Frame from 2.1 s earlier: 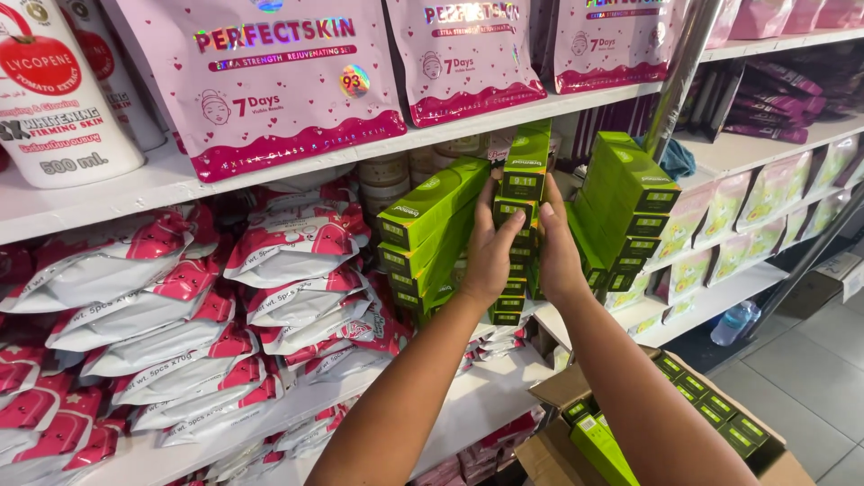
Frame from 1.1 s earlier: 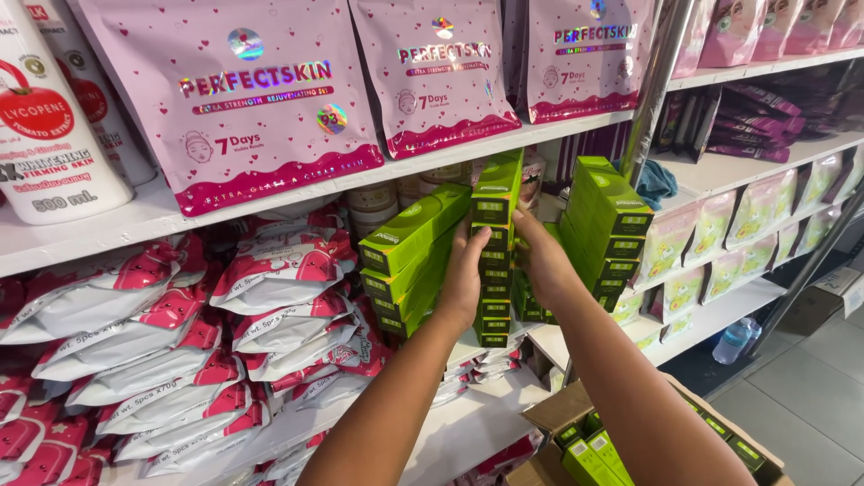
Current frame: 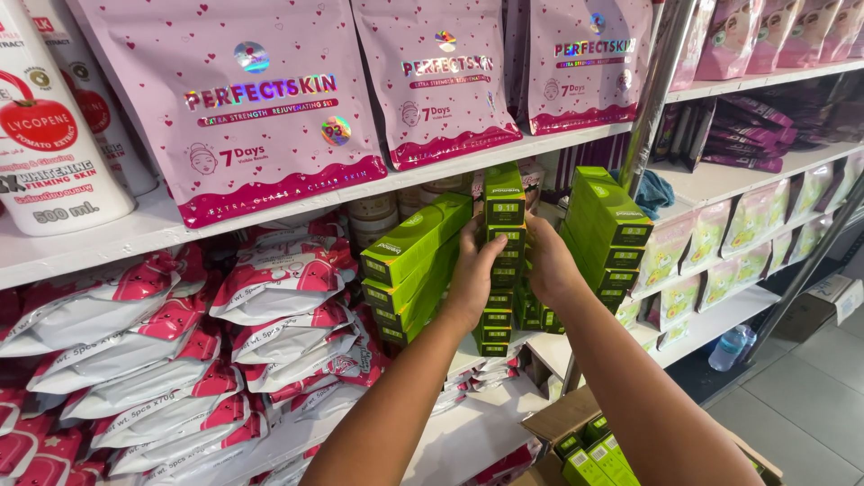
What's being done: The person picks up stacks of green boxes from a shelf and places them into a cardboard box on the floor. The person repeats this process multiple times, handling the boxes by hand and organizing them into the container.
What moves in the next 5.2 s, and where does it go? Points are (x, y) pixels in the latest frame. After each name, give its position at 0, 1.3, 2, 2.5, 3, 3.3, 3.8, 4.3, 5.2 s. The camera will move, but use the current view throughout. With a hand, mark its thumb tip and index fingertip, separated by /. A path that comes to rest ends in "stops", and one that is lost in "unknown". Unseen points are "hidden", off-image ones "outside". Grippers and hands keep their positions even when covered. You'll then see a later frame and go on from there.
tall stack of green boxes: (502, 257) (500, 254) (477, 260) (477, 260) (477, 260) (477, 260) (477, 260) (477, 260) hidden
left hand: (500, 237)/(486, 213) (506, 253)/(478, 208) (496, 273)/(486, 223) (465, 266)/(445, 208) (342, 249)/(298, 171) (251, 234)/(166, 131) (158, 233)/outside (88, 231)/outside unknown
right hand: (530, 217)/(508, 217) (517, 238)/(529, 200) (511, 267)/(534, 217) (487, 276)/(504, 220) (399, 257)/(413, 183) (326, 248)/(335, 158) (233, 235)/(219, 110) (234, 236)/(206, 91) unknown

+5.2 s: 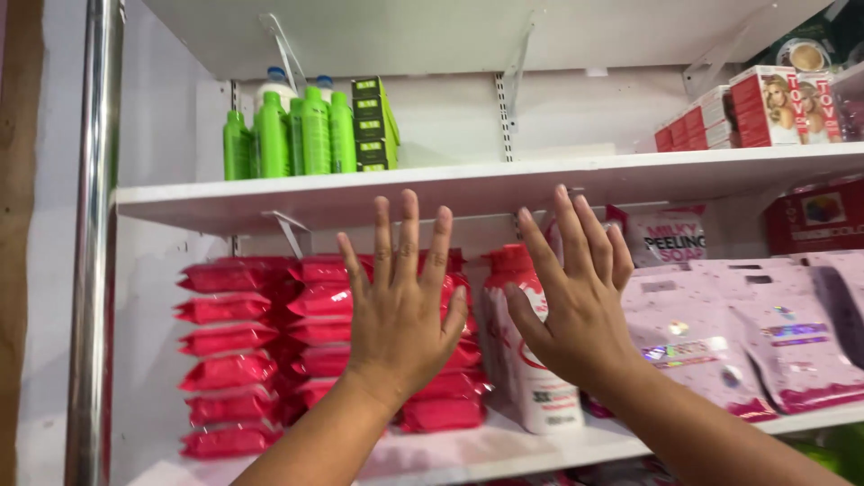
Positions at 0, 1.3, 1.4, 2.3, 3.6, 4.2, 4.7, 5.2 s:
stack of green 9.18 boxes: (374, 127) (374, 127) (374, 127) (383, 109) (395, 106) (395, 97) stops
left hand: (462, 288)/(441, 210) (375, 139)/(349, 73) (376, 140)/(347, 74) (377, 149)/(353, 76) (370, 146)/(350, 70) (374, 147)/(354, 73) (399, 111)/(361, 48) (404, 103)/(366, 45)
right hand: (510, 294)/(526, 214) (409, 134)/(427, 94) (403, 133)/(428, 93) (388, 164)/(425, 149) (397, 157)/(446, 120) (408, 143)/(463, 73) (400, 59)/(434, 53) (389, 67)/(410, 38)

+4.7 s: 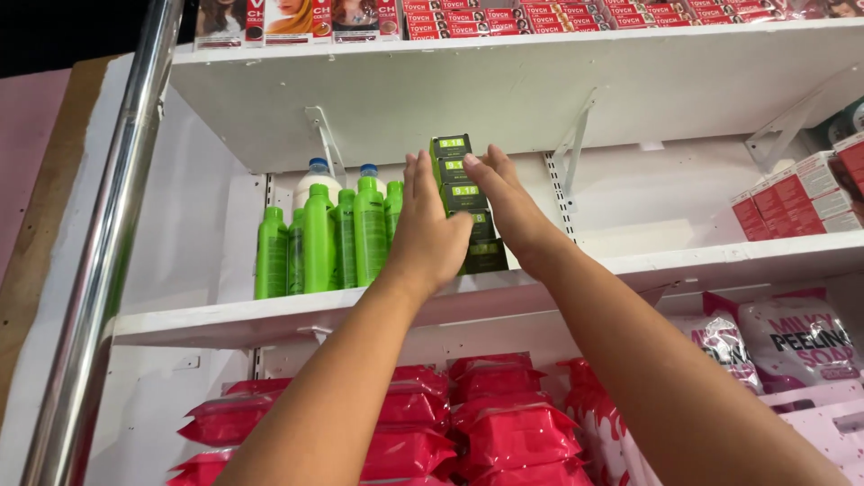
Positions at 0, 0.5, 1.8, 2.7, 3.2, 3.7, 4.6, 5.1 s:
stack of green 9.18 boxes: (463, 203) (462, 201) (461, 211) (484, 205) (482, 204) (515, 205) (719, 341) outside
left hand: (462, 214)/(418, 151) (474, 205)/(421, 147) (459, 186)/(424, 162) (467, 158)/(429, 162) (445, 165)/(469, 161) (502, 188)/(481, 143) (697, 381)/(594, 232) outside/(633, 413)
right hand: (470, 159)/(493, 151) (459, 167)/(469, 138) (477, 173)/(436, 194) (501, 161)/(462, 173) (501, 169)/(455, 191) (555, 191)/(501, 181) (678, 359)/(649, 260) outside/(698, 401)

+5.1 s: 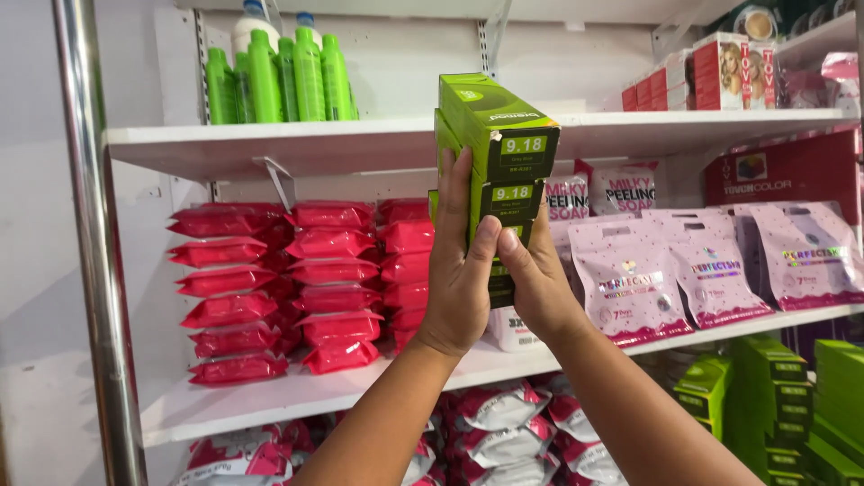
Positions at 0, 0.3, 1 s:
stack of green 9.18 boxes: (494, 189) (496, 235) (490, 324)
left hand: (490, 218)/(463, 151) (492, 271)/(463, 201) (479, 367)/(455, 298)
right hand: (506, 232)/(518, 175) (504, 283)/(519, 225) (495, 377)/(513, 307)

